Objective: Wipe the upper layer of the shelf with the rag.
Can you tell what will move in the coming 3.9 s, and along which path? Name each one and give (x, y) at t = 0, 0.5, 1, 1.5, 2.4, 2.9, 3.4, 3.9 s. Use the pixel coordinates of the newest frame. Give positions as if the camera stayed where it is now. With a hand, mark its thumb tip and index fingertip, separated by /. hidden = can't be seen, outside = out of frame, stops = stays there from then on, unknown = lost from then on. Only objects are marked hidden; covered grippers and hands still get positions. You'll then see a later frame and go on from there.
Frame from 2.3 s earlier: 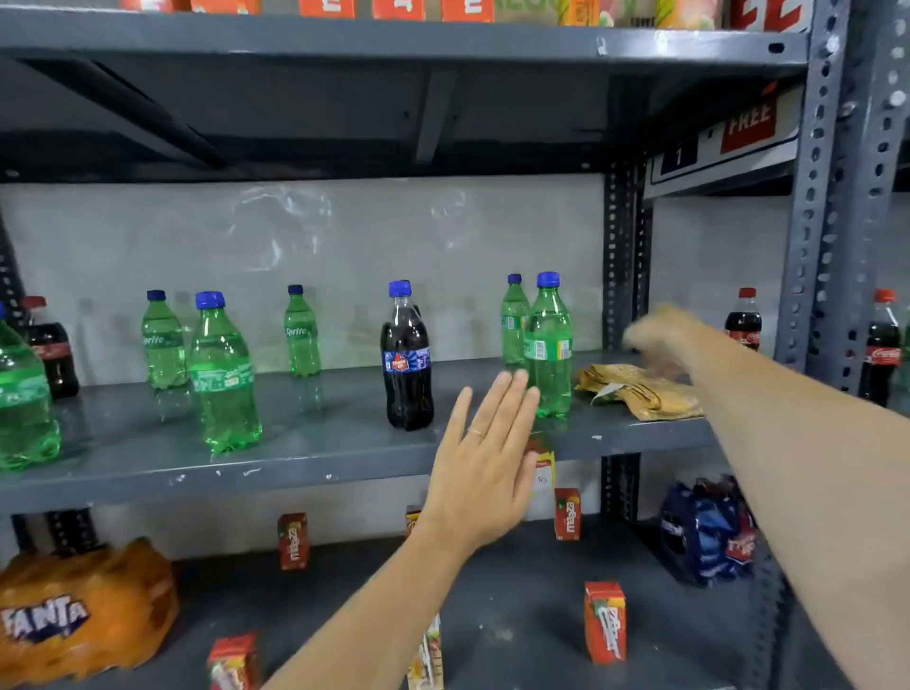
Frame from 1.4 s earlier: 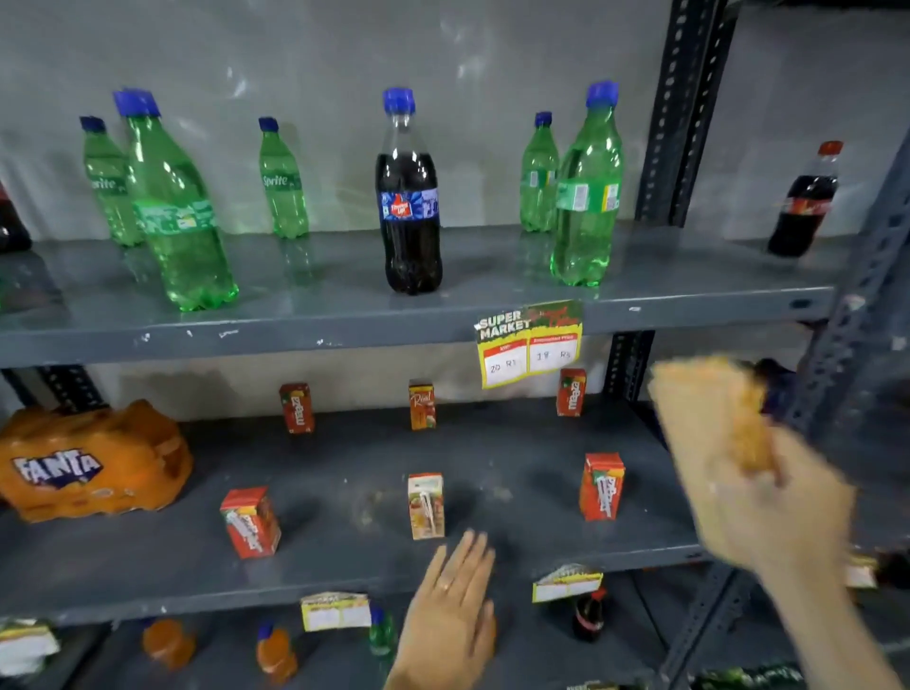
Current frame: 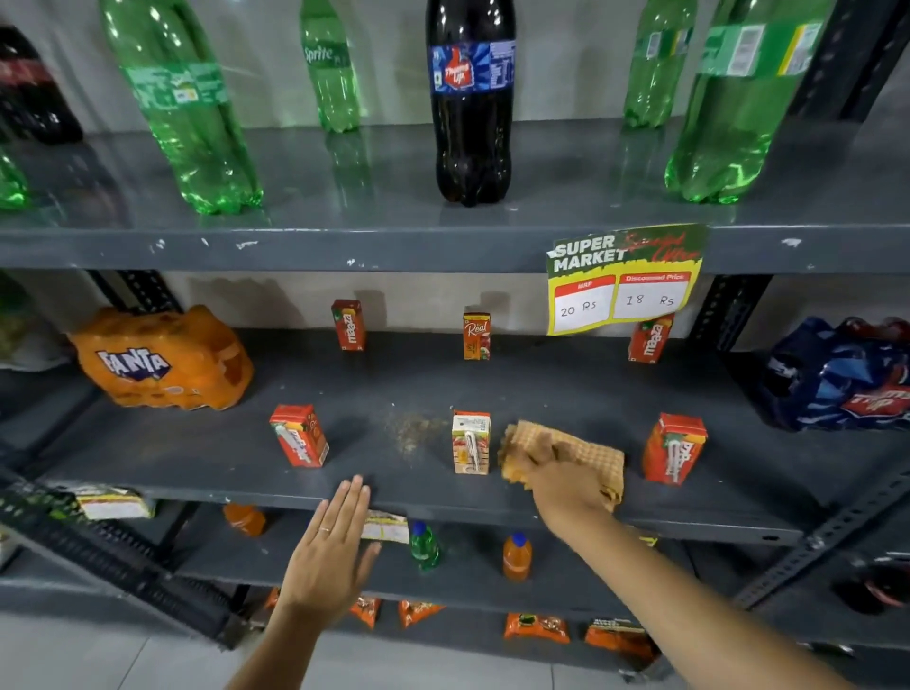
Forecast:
yellow checkered rag: (569, 458) (552, 423) (413, 555) (393, 444) (374, 485) (209, 443) (184, 440) (179, 440)
left hand: (376, 537)/(358, 495) (334, 547)/(333, 501) (322, 557)/(331, 503) (324, 557)/(330, 501) (240, 544)/(235, 492) (152, 522)/(162, 478) (114, 530)/(126, 485) (94, 535)/(94, 484)
right hand: (561, 483)/(517, 443) (584, 454)/(573, 431) (396, 517)/(397, 521) (391, 458)/(370, 445) (339, 510)/(334, 466) (235, 465)/(208, 426) (192, 438)/(179, 434) (160, 423)/(169, 437)

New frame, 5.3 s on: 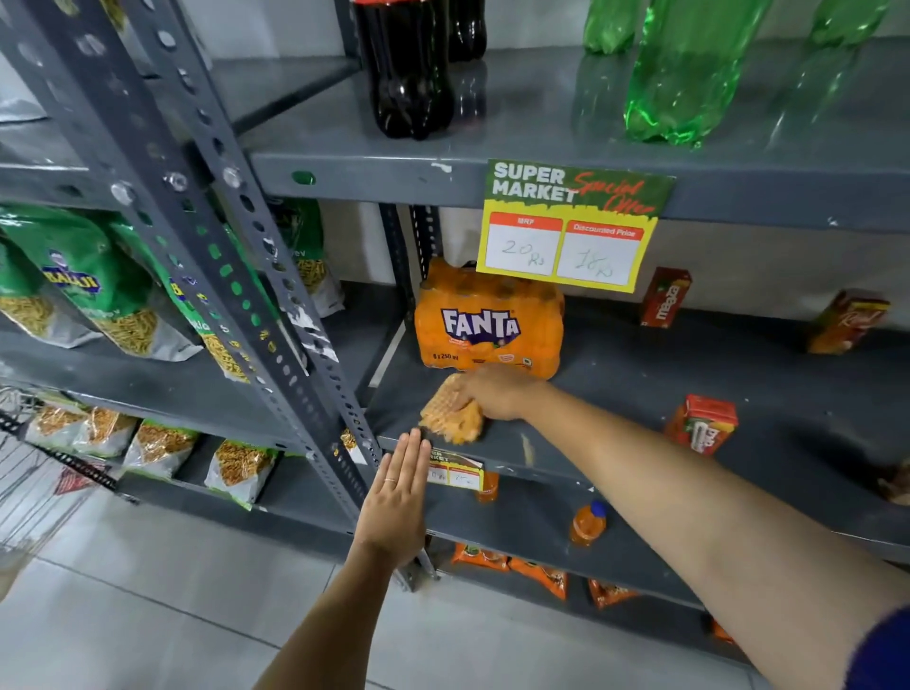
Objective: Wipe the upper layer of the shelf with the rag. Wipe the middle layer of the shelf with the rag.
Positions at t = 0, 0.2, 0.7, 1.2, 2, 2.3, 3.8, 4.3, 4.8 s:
yellow checkered rag: (452, 410) (504, 416) (545, 447) (606, 378) (586, 311) (612, 359) (628, 344) (587, 457) (805, 345)
left hand: (405, 513)/(417, 443) (408, 514)/(417, 443) (415, 509)/(417, 446) (420, 509)/(416, 445) (417, 522)/(419, 448) (416, 518)/(418, 445) (546, 441)/(539, 405) (540, 452)/(539, 405) (542, 441)/(539, 405)
right hand: (473, 402)/(459, 401) (519, 411)/(509, 407) (583, 442)/(564, 444) (595, 388)/(595, 379) (607, 313)/(625, 291) (578, 373)/(589, 348) (575, 351)/(579, 341) (585, 477)/(576, 482) (815, 346)/(798, 353)

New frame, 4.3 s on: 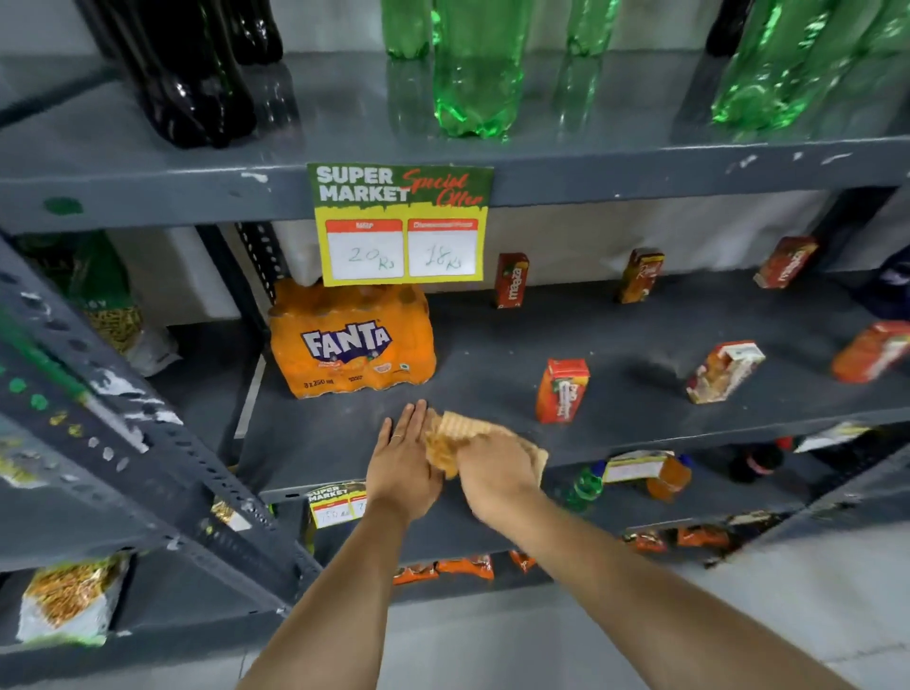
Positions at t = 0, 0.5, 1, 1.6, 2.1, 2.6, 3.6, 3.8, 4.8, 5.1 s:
yellow checkered rag: (481, 441) (621, 298) (504, 366) (593, 386) (574, 304) (602, 394) (644, 453) (645, 374) (627, 345) (634, 416)
left hand: (438, 450)/(426, 405) (438, 439)/(426, 405) (445, 432)/(428, 408) (510, 395)/(498, 368) (500, 399)/(486, 376) (495, 400)/(484, 374) (494, 403)/(483, 377) stops
right hand: (483, 460)/(476, 467) (627, 297)/(617, 305) (518, 376)/(495, 372) (617, 380)/(585, 388) (578, 316)/(574, 302) (635, 389)/(597, 381) (678, 453)/(641, 451) (662, 369)/(650, 378) (664, 362)/(637, 343) (664, 438)/(638, 438)

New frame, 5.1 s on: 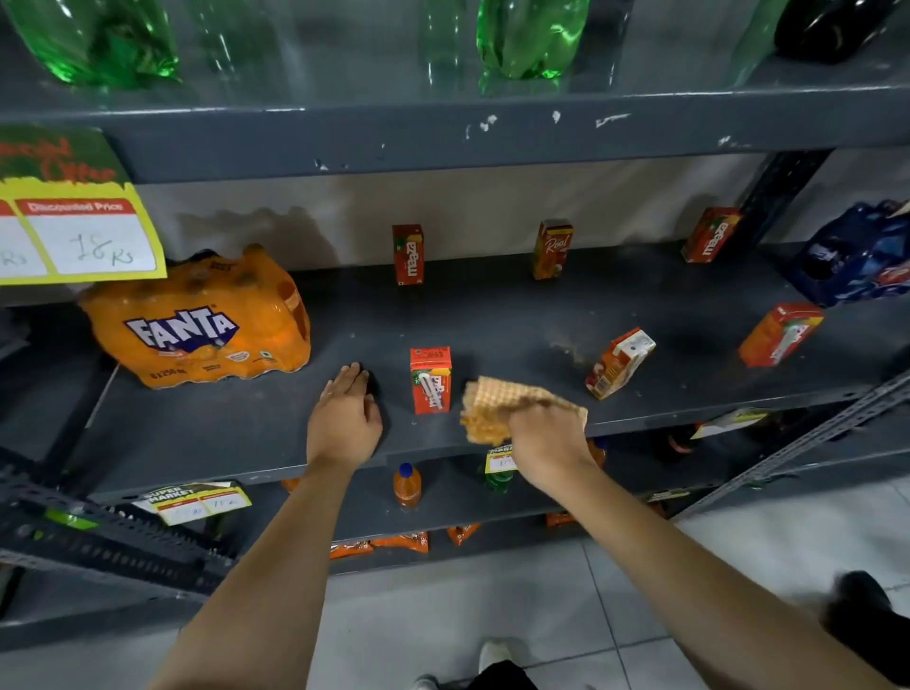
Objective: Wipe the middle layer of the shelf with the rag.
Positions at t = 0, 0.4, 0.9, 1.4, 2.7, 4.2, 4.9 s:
yellow checkered rag: (509, 407) (656, 482) (570, 293) (624, 330) (587, 235) (650, 336) (675, 364)
left hand: (365, 397)/(361, 370) (451, 474)/(462, 448) (647, 386)/(589, 353) (616, 373)/(596, 344) (563, 392)/(545, 370) (561, 394)/(547, 369) (571, 396)/(557, 367)
right hand: (534, 431)/(515, 430) (656, 477)/(652, 489) (614, 290)/(573, 282) (641, 324)/(622, 340) (612, 239)/(603, 233) (685, 349)/(667, 337) (720, 377)/(679, 360)

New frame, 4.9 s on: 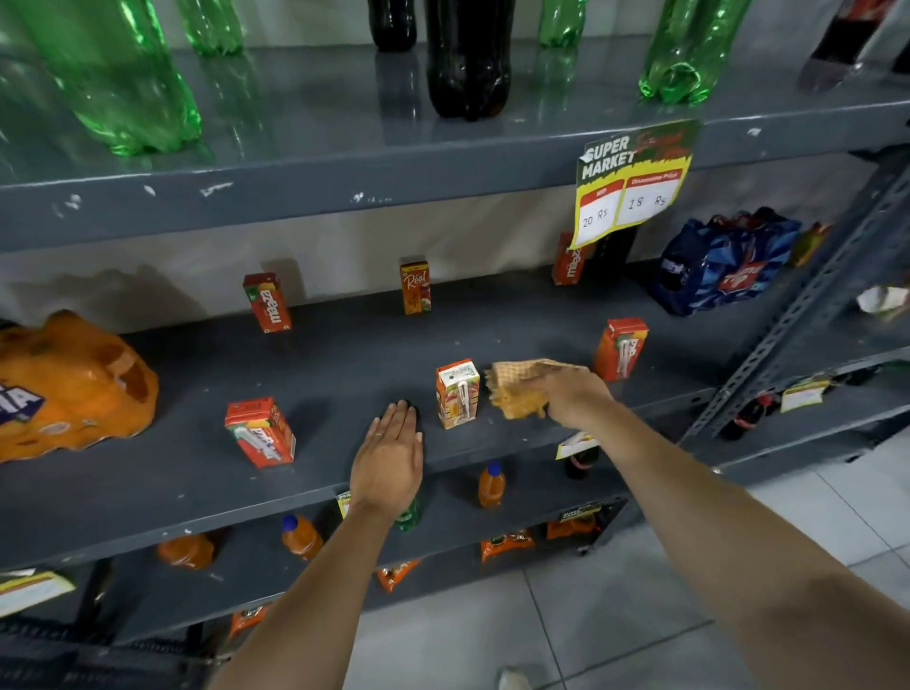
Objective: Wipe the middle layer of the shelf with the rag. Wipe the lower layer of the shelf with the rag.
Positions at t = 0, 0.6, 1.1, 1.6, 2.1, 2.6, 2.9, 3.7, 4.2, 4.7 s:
yellow checkered rag: (523, 387) (675, 313) (532, 307) (617, 333) (588, 311) (622, 287) (649, 332) (658, 354) (694, 401) (584, 373)
left hand: (416, 431)/(407, 402) (540, 456)/(544, 418) (572, 403)/(535, 373) (568, 405)/(533, 377) (567, 405)/(532, 379) (569, 404)/(532, 377) (572, 403)/(535, 375) (574, 402)/(535, 376) (572, 403)/(535, 376) (565, 406)/(537, 376)
right hand: (560, 396)/(530, 382) (706, 324)/(672, 299) (565, 299)/(528, 300) (630, 325)/(608, 329) (603, 324)/(600, 305) (641, 302)/(627, 282) (657, 351)/(640, 346) (633, 343)/(630, 350) (679, 363)/(627, 365) (598, 399)/(577, 379)

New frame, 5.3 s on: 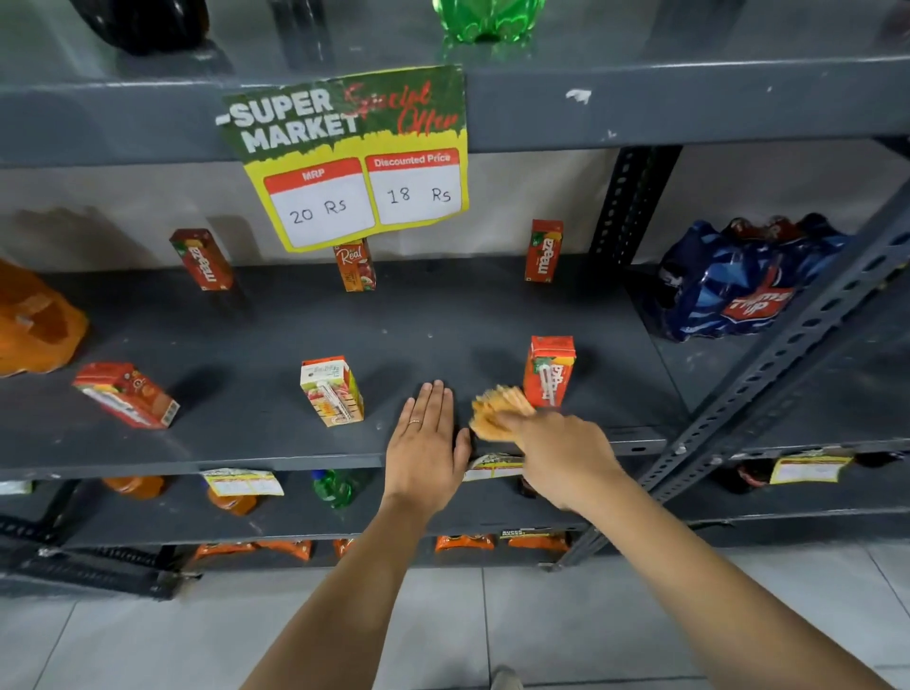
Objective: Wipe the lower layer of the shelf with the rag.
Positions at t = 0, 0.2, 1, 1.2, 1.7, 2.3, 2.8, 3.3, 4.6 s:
yellow checkered rag: (500, 414) (652, 543) (411, 378) (407, 426) (206, 407) (308, 559) (370, 484) (361, 495) outside
white and orange juice carton: (331, 391) (331, 391) (331, 391) (331, 391) (331, 391) (331, 391) (326, 391) (322, 392) (156, 412)
left hand: (462, 427)/(443, 387) (463, 425)/(442, 384) (291, 490)/(275, 444) (285, 495)/(276, 443) (245, 505)/(243, 451) (253, 507)/(246, 452) (248, 502)/(245, 452) (248, 502)/(246, 453) outside
right hand: (533, 447)/(494, 416) (644, 518)/(604, 489) (416, 418)/(380, 393) (415, 475)/(383, 429) (225, 435)/(207, 374) (281, 529)/(295, 528) (348, 435)/(357, 408) (355, 454)/(357, 402) outside

